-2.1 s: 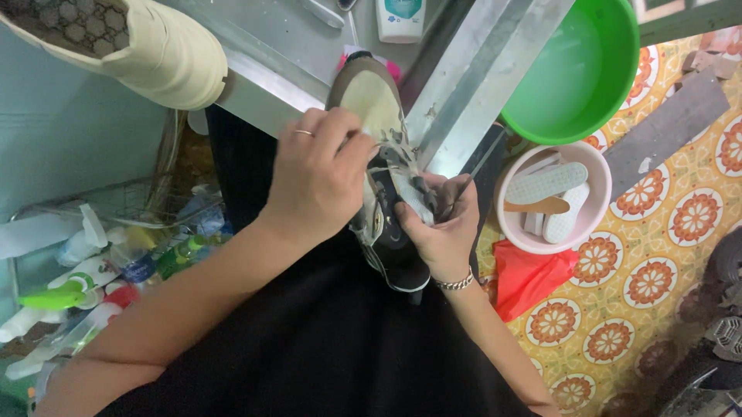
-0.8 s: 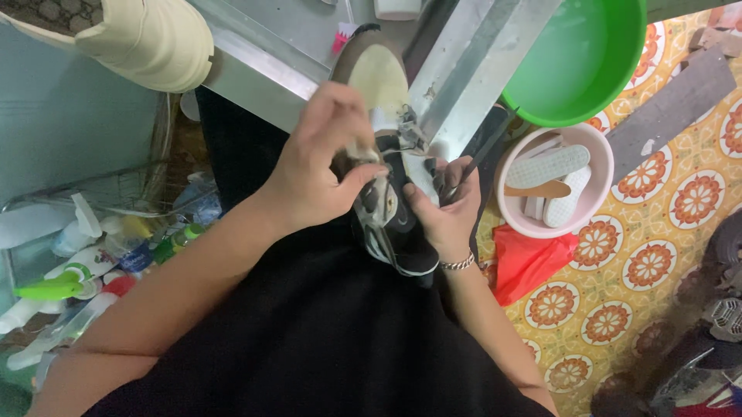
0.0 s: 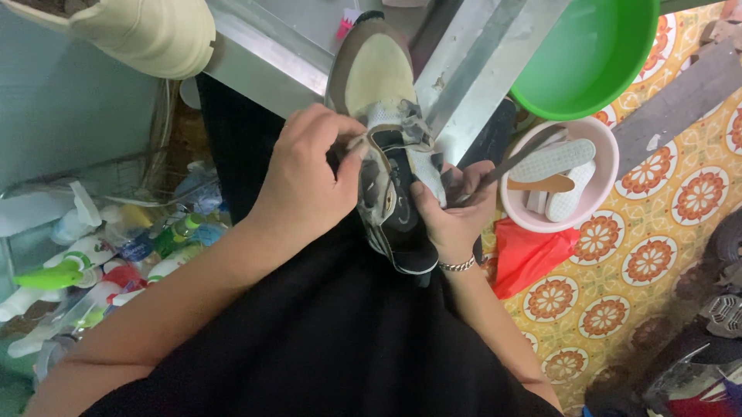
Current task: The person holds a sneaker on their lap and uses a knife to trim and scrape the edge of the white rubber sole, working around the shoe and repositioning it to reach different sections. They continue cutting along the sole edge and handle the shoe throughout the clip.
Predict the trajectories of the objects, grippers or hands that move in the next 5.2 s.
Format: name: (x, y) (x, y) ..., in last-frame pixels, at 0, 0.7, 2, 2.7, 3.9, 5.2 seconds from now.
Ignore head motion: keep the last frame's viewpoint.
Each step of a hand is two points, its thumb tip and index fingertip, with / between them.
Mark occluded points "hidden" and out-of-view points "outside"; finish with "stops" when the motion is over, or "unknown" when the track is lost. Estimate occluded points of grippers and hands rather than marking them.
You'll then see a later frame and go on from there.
beige, brown and black sneaker: (387, 145) (398, 154) (418, 167) (411, 180) (379, 154) (385, 155)
small metal knife: (496, 171) (493, 176) (463, 143) (442, 157) (429, 151) (409, 150)
left hand: (358, 152)/(357, 135) (381, 133)/(381, 121) (408, 131)/(406, 121) (405, 142)/(399, 124) (383, 121)/(378, 112) (383, 114)/(372, 116)
right hand: (415, 184)/(460, 179) (424, 188)/(459, 201) (473, 151)/(515, 158) (456, 173)/(489, 196) (396, 191)/(404, 144) (412, 171)/(423, 148)

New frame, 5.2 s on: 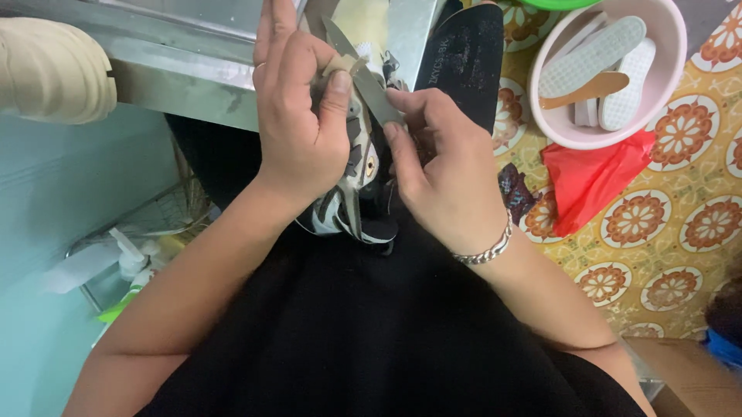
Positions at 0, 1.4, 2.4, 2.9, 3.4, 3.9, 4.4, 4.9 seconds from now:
small metal knife: (378, 102) (369, 106) (397, 97) (372, 96) (364, 99) (367, 97) (359, 99) (350, 84)
left hand: (342, 70)/(333, 76) (344, 70)/(341, 80) (340, 80)/(328, 75) (336, 75)/(335, 71) (343, 77)/(334, 83) (347, 80)/(336, 82) (340, 81)/(333, 82) (342, 84)/(333, 91)
right hand: (389, 125)/(393, 95) (380, 136)/(385, 115) (405, 135)/(416, 115) (388, 131)/(395, 113) (381, 131)/(385, 116) (384, 132)/(388, 112) (379, 139)/(384, 124) (373, 137)/(376, 113)

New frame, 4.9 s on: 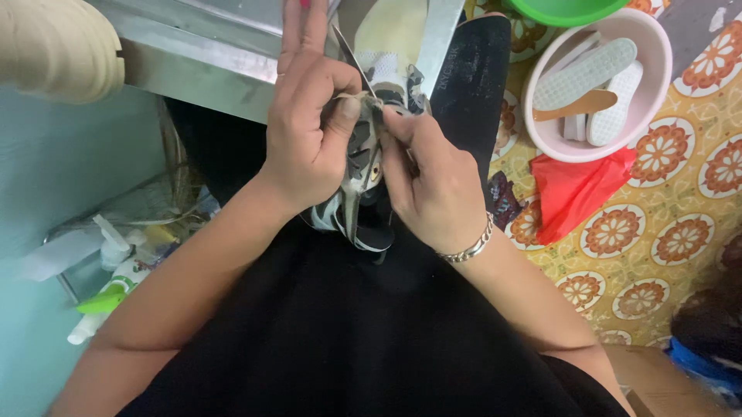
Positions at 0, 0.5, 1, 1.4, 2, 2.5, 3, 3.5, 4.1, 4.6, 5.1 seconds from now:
small metal knife: (368, 88) (402, 111) (438, 81) (444, 85) (448, 102) (385, 112) (371, 108) (375, 113) (368, 108) (381, 120) (428, 88)
left hand: (360, 87)/(348, 94) (354, 91)/(348, 87) (355, 85)/(351, 81) (366, 114)/(362, 86) (364, 113)/(359, 115) (365, 112)/(359, 112) (367, 102)/(354, 106) (361, 105)/(350, 110) (362, 107)/(350, 116) (359, 106)/(346, 111) (353, 104)/(351, 102)
right hand: (385, 141)/(391, 119) (405, 153)/(410, 135) (381, 105)/(421, 91) (380, 106)/(421, 96) (441, 132)/(443, 124) (407, 146)/(404, 105) (393, 149)/(386, 106) (405, 157)/(386, 114) (402, 157)/(384, 110) (414, 162)/(393, 124) (372, 120)/(405, 102)

